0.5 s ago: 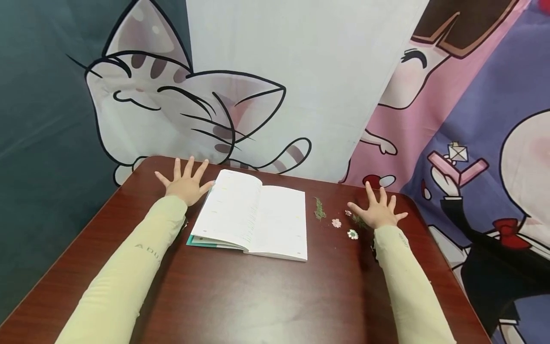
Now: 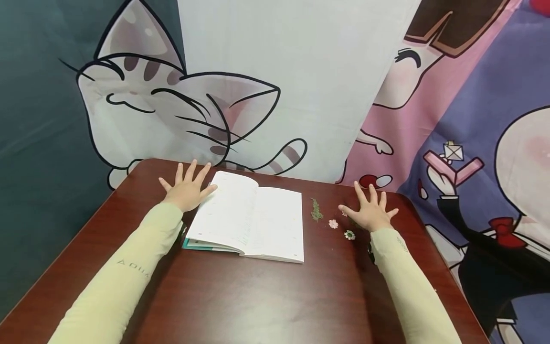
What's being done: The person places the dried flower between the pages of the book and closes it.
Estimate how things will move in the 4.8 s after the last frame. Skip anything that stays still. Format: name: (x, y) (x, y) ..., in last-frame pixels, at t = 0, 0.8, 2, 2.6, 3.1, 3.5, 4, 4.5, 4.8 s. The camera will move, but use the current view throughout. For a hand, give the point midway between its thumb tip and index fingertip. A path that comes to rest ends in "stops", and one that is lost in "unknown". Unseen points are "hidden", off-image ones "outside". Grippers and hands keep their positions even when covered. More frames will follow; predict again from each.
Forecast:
slender green dried sprig: (315, 211) (315, 211) (315, 208) (313, 210) (309, 210) (305, 207) (293, 203) (277, 202) (266, 204)
left hand: (210, 175) (235, 186) (241, 228) stops
right hand: (349, 194) (334, 204) (316, 211) (315, 211) (312, 208) (307, 205) (295, 204) (278, 202) (268, 204)

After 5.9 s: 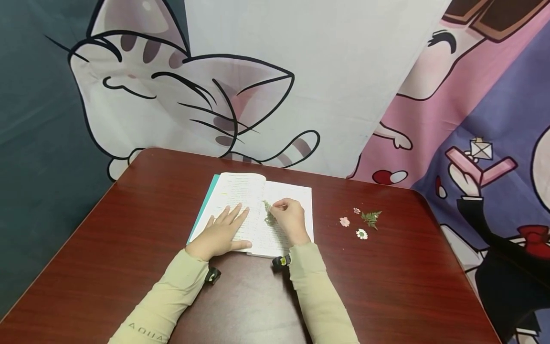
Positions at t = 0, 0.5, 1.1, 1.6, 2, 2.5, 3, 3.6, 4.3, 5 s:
right hand: (271, 209) (282, 208) (310, 209) (310, 210) (310, 210) (312, 205) (313, 204) (310, 203) (312, 198) (279, 199)

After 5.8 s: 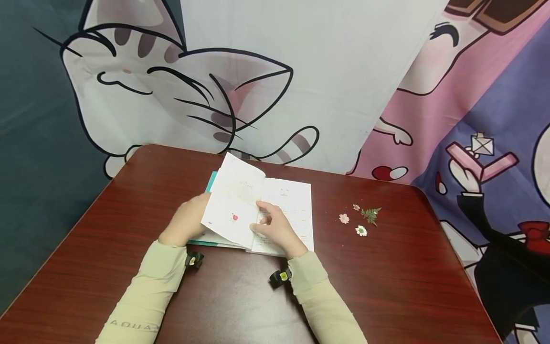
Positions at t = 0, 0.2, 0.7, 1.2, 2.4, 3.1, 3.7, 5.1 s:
left hand: (220, 204) (206, 184) (241, 212) (244, 224) unknown
right hand: (252, 215) (251, 215) (251, 214) (251, 214) (322, 200) (347, 213) (344, 219) (335, 217)

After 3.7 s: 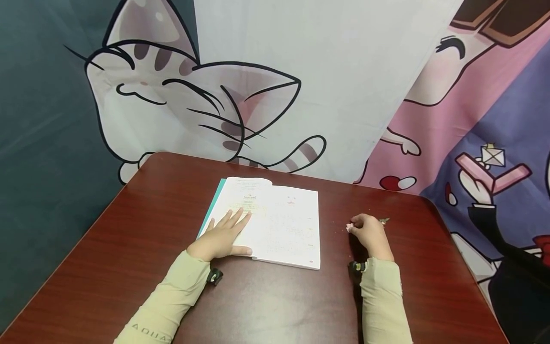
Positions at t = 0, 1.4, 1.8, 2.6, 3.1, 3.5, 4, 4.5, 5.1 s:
pink dried flower: (350, 227) (339, 225) (329, 220) (306, 222) (292, 219) (284, 215) (281, 211) stops
right hand: (351, 227) (342, 225) (332, 220) (307, 220) (292, 218) (283, 214) (279, 210) (282, 208) (302, 204)

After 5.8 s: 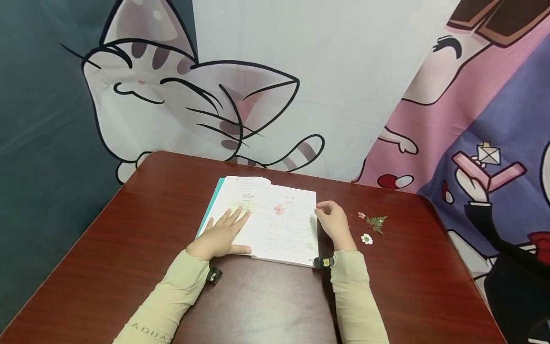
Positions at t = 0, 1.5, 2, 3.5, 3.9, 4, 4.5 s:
right hand: (317, 208) (315, 208) (317, 204) (265, 212) (258, 218) stops

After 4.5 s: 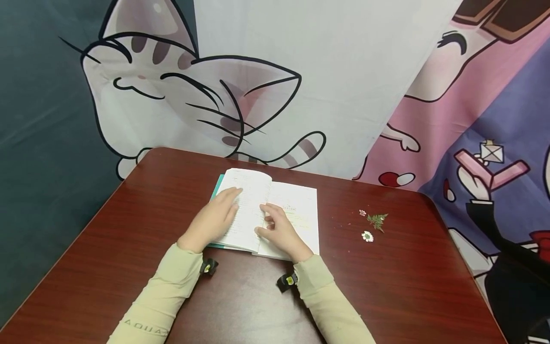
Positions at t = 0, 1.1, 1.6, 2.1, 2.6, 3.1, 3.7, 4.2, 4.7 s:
left hand: (236, 197) (246, 226) (246, 227) unknown
right hand: (256, 218) (267, 214) (302, 203) (346, 199) (363, 209) (364, 215) stops

